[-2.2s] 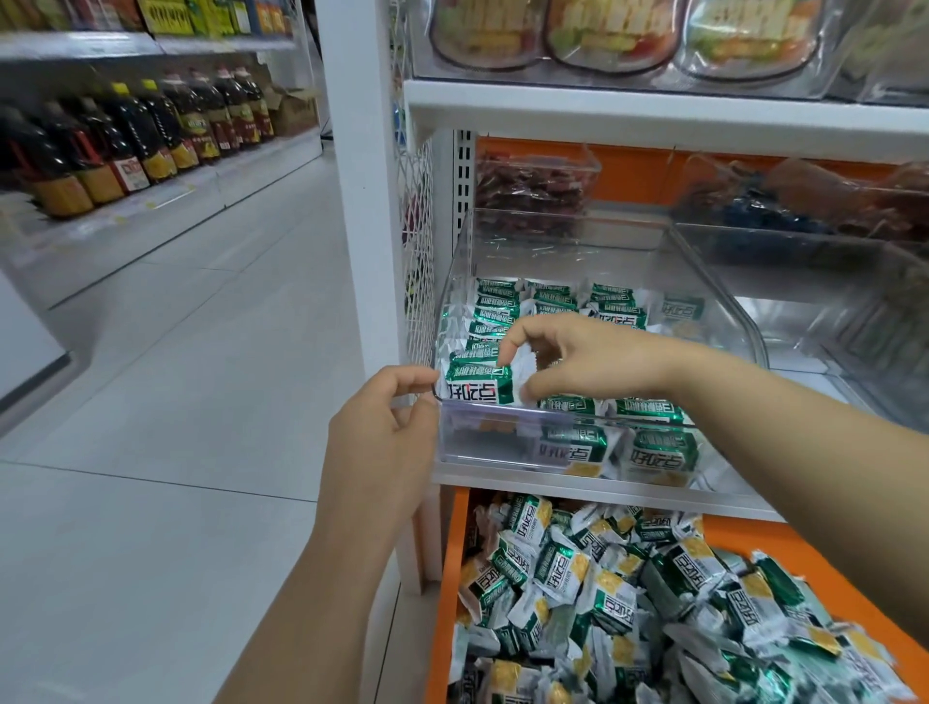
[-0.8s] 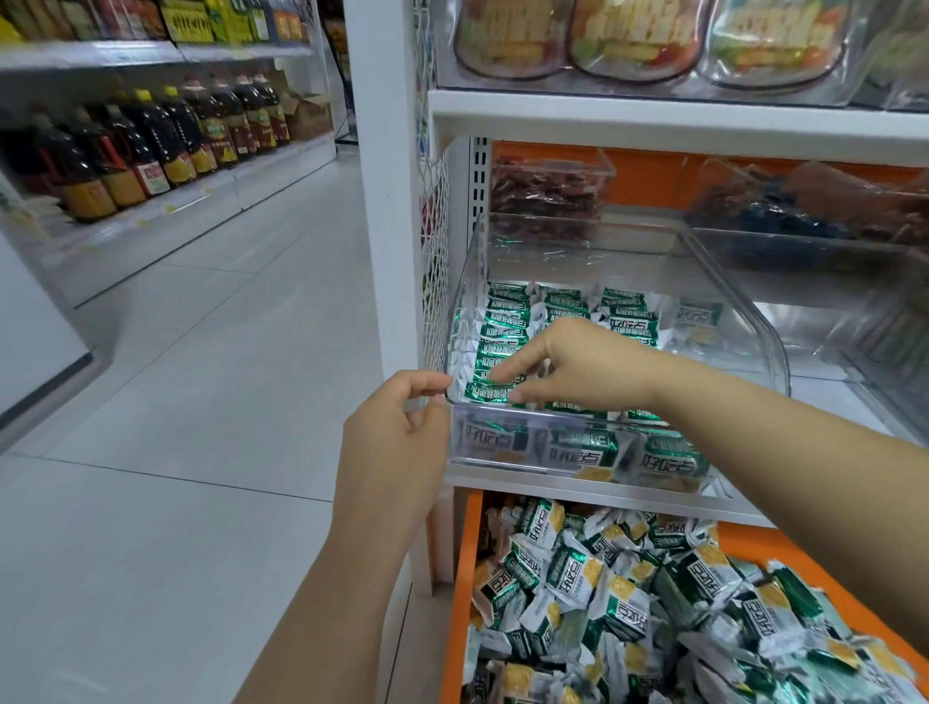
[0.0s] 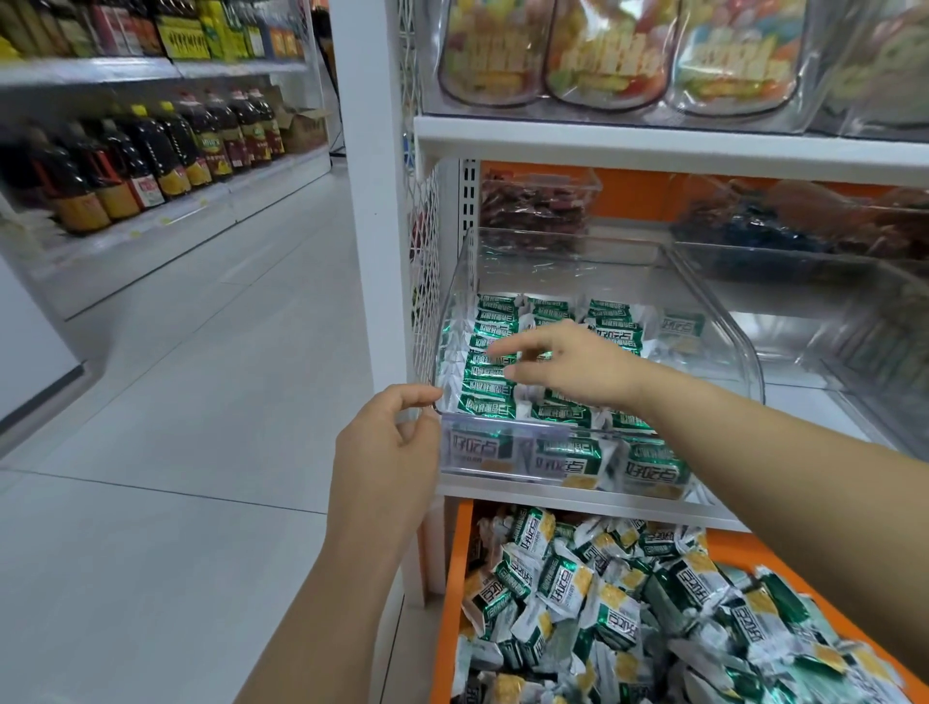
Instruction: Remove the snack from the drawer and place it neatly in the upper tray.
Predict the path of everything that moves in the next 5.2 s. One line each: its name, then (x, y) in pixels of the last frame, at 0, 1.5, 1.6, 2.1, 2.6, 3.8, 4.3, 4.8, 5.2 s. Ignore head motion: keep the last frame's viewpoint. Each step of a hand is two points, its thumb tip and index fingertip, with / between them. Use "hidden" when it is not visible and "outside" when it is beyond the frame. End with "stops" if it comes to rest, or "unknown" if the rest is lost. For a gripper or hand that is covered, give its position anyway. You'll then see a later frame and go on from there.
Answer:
bunch of green and white snack packets: hidden hidden hidden hidden (720, 656) outside outside outside outside
left hand: (423, 407)/(444, 389) (570, 555)/(585, 556) (606, 574)/(620, 573) (715, 666)/(692, 657) outside/(707, 696) outside outside outside outside
right hand: (503, 373)/(477, 352) (719, 594)/(691, 588) (763, 631)/(736, 631) (745, 687)/(704, 635) (750, 664)/(743, 641) outside outside outside outside

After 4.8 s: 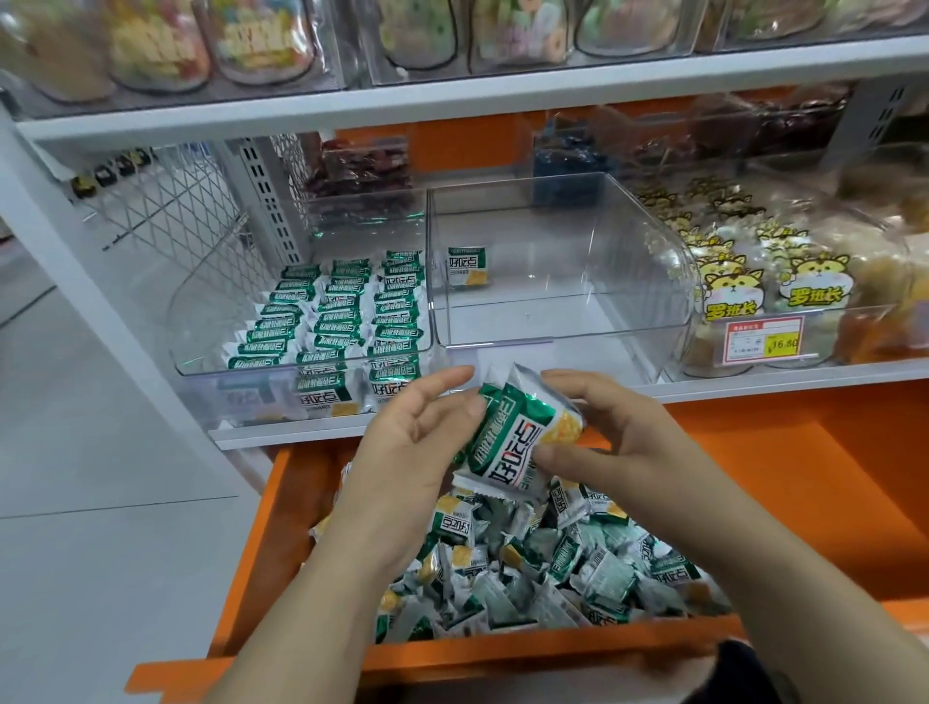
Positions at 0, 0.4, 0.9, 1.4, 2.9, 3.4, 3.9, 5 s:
bunch of green and white snack packets: (514, 433) (513, 393) (501, 252) (478, 279) (471, 280) stops
bunch of green and white snack packets: hidden hidden hidden hidden hidden hidden (603, 563) (622, 459)
left hand: (485, 410)/(483, 368) (526, 424)/(522, 301) (423, 302)/(421, 271) (436, 305)/(434, 267) (506, 442)/(520, 427) (602, 544)/(599, 516) (602, 578)/(591, 543) (626, 484)/(619, 401)
right hand: (528, 451)/(515, 395) (523, 434)/(526, 334) (500, 269)/(504, 223) (478, 290)/(473, 258) (610, 468)/(599, 449) unknown

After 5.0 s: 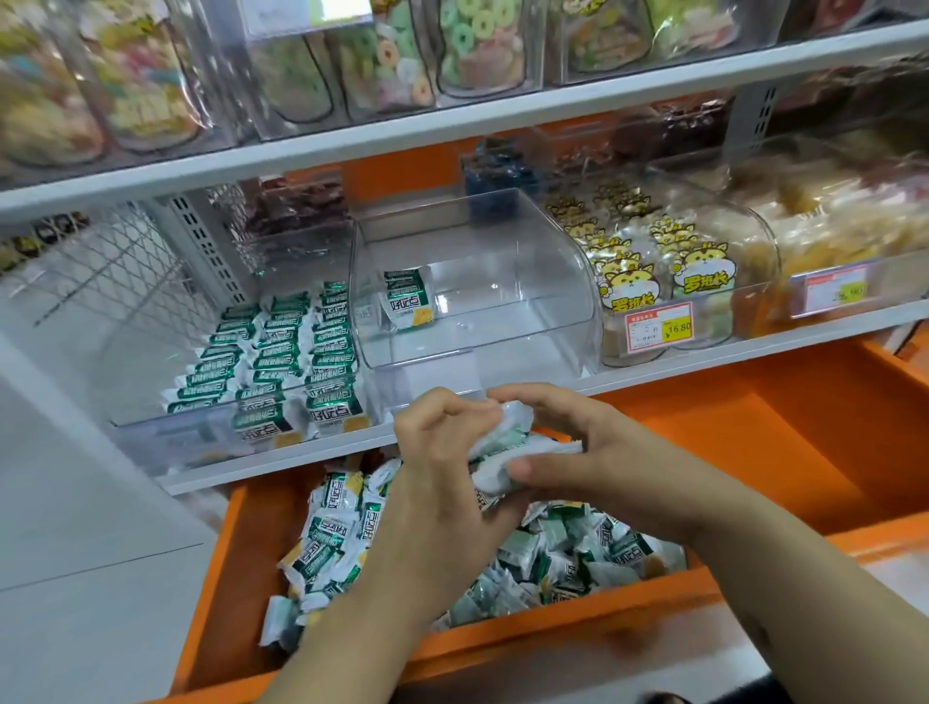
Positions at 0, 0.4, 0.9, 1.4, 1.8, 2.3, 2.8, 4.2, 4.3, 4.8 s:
bunch of green and white snack packets: (508, 450) (485, 410) (459, 422) (457, 405) (428, 423) (415, 293) (417, 315) (409, 319) stops
left hand: (524, 472)/(493, 399) (473, 422)/(439, 345) (482, 427)/(459, 379) (475, 430)/(437, 350) (454, 452)/(445, 385) (328, 360)/(326, 327) (326, 364)/(329, 335) (324, 369)/(344, 358) (352, 395)/(367, 389) (430, 482)/(442, 476)
right hand: (504, 473)/(478, 401) (492, 408)/(489, 386) (479, 419)/(473, 360) (488, 414)/(470, 377) (436, 469)/(420, 374) (421, 321)/(419, 271) (418, 339)/(423, 289) (398, 318)/(392, 312) (410, 356)/(416, 365) (552, 509)/(528, 486)

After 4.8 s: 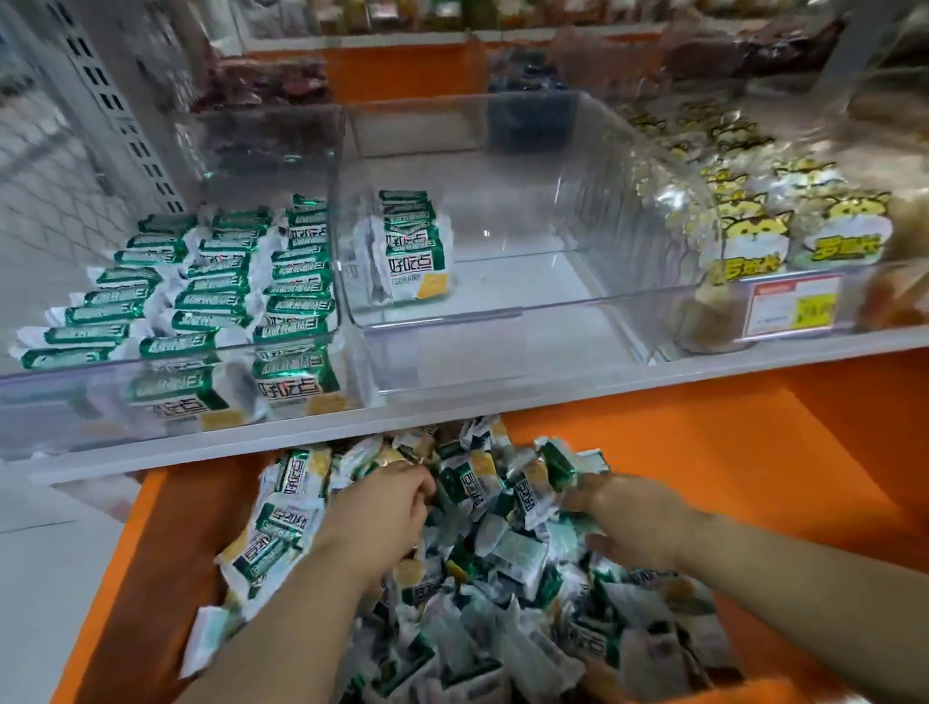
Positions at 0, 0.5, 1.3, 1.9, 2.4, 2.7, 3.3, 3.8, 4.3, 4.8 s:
bunch of green and white snack packets: hidden hidden (519, 519) (536, 525) (561, 530) (541, 516) (512, 466) (509, 461) (500, 456) (517, 493)
left hand: (423, 481)/(438, 472) (482, 505)/(495, 448) (475, 518)/(496, 478) (484, 529)/(515, 476) (492, 541)/(483, 416) (466, 488)/(417, 389) (505, 466)/(407, 355) (433, 456)/(337, 313) (476, 438)/(376, 344) (538, 470)/(403, 365)
right hand: (578, 525)/(546, 490) (567, 527)/(529, 462) (547, 549)/(540, 487) (591, 556)/(563, 483) (621, 583)/(586, 433) (576, 551)/(581, 394) (518, 527)/(528, 377) (667, 478)/(660, 346) (587, 483)/(588, 406) (586, 558)/(539, 426)

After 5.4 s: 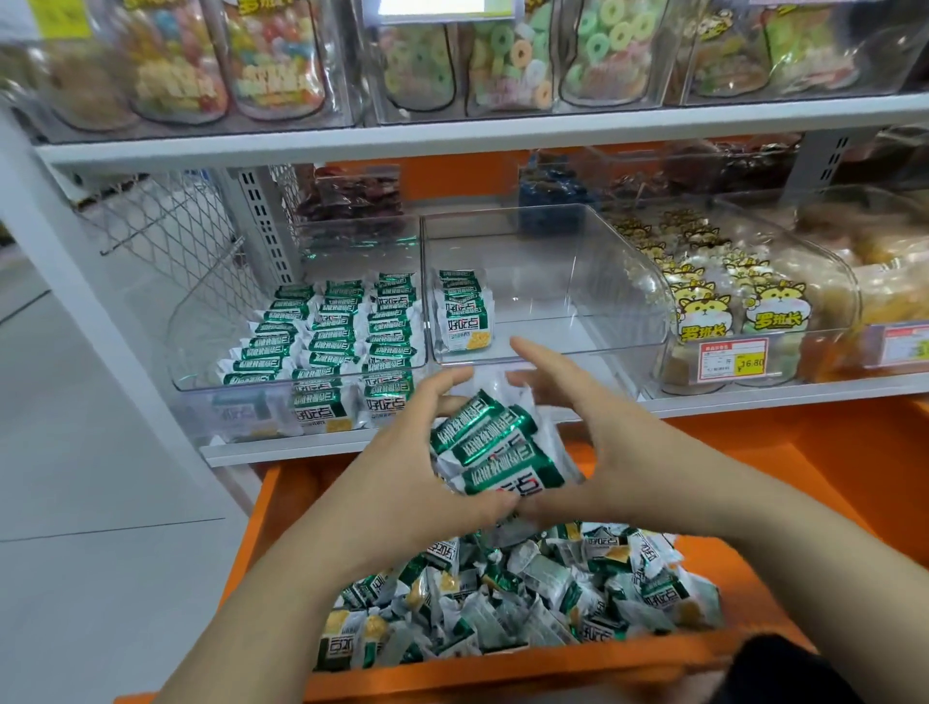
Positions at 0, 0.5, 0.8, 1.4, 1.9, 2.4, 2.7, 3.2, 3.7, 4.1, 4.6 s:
bunch of green and white snack packets: (496, 446) (478, 400) (470, 347) (477, 349) (479, 350) (476, 350) (472, 346) (467, 339) stops
left hand: (522, 496)/(483, 356) (500, 436)/(458, 306) (491, 386)/(395, 241) (425, 347)/(421, 308) (422, 359)/(422, 324) (421, 360)/(421, 324) (423, 358)/(423, 326) (408, 404)/(404, 366) (477, 465)/(429, 391) (477, 511)/(459, 434) (514, 500)/(519, 456)
right hand: (507, 522)/(498, 330) (480, 468)/(430, 342) (465, 405)/(418, 291) (479, 374)/(462, 314) (475, 374)/(472, 308) (484, 371)/(480, 325) (476, 371)/(473, 335) (560, 445)/(558, 445) (598, 550)/(597, 541) (606, 601)/(587, 541) (621, 545)/(578, 494)

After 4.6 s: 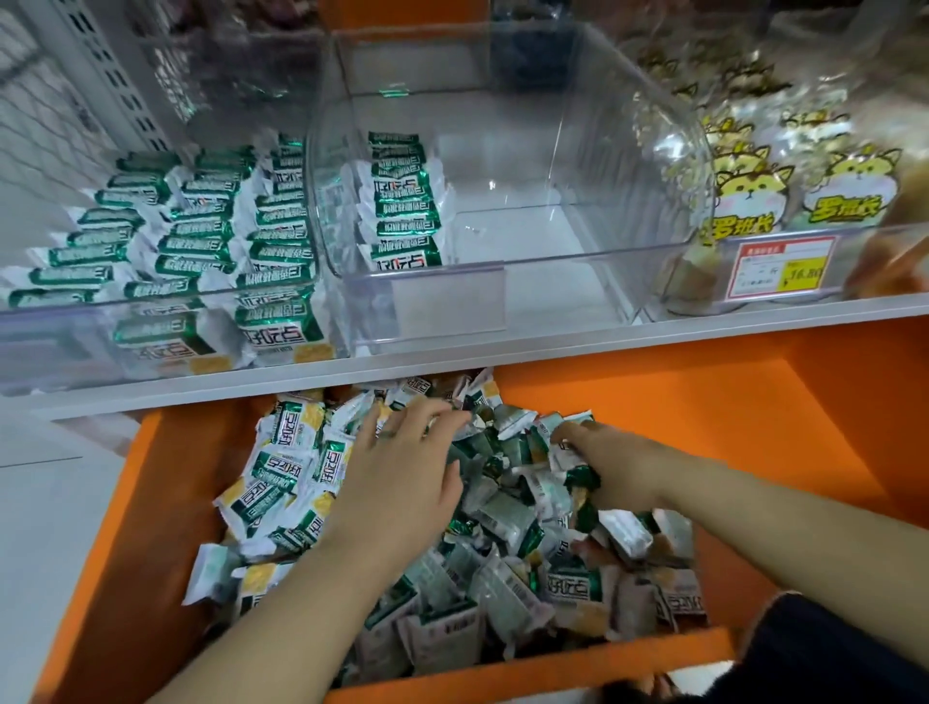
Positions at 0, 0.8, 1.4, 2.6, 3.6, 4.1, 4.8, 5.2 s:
bunch of green and white snack packets: (573, 457) (461, 449) (424, 432) (454, 208) (418, 279) (415, 278) (402, 280) (402, 280)
left hand: (463, 454)/(472, 397) (464, 490)/(439, 429) (441, 468)/(385, 349) (250, 295)/(223, 196) (294, 294)/(294, 228) (284, 300)/(293, 233) (426, 478)/(434, 452) (444, 515)/(456, 483)
right hand: (593, 493)/(546, 432) (450, 516)/(421, 405) (424, 523)/(350, 366) (433, 232)/(430, 140) (417, 277)/(408, 260) (406, 257)/(415, 254) (567, 514)/(561, 472) (585, 510)/(563, 457)

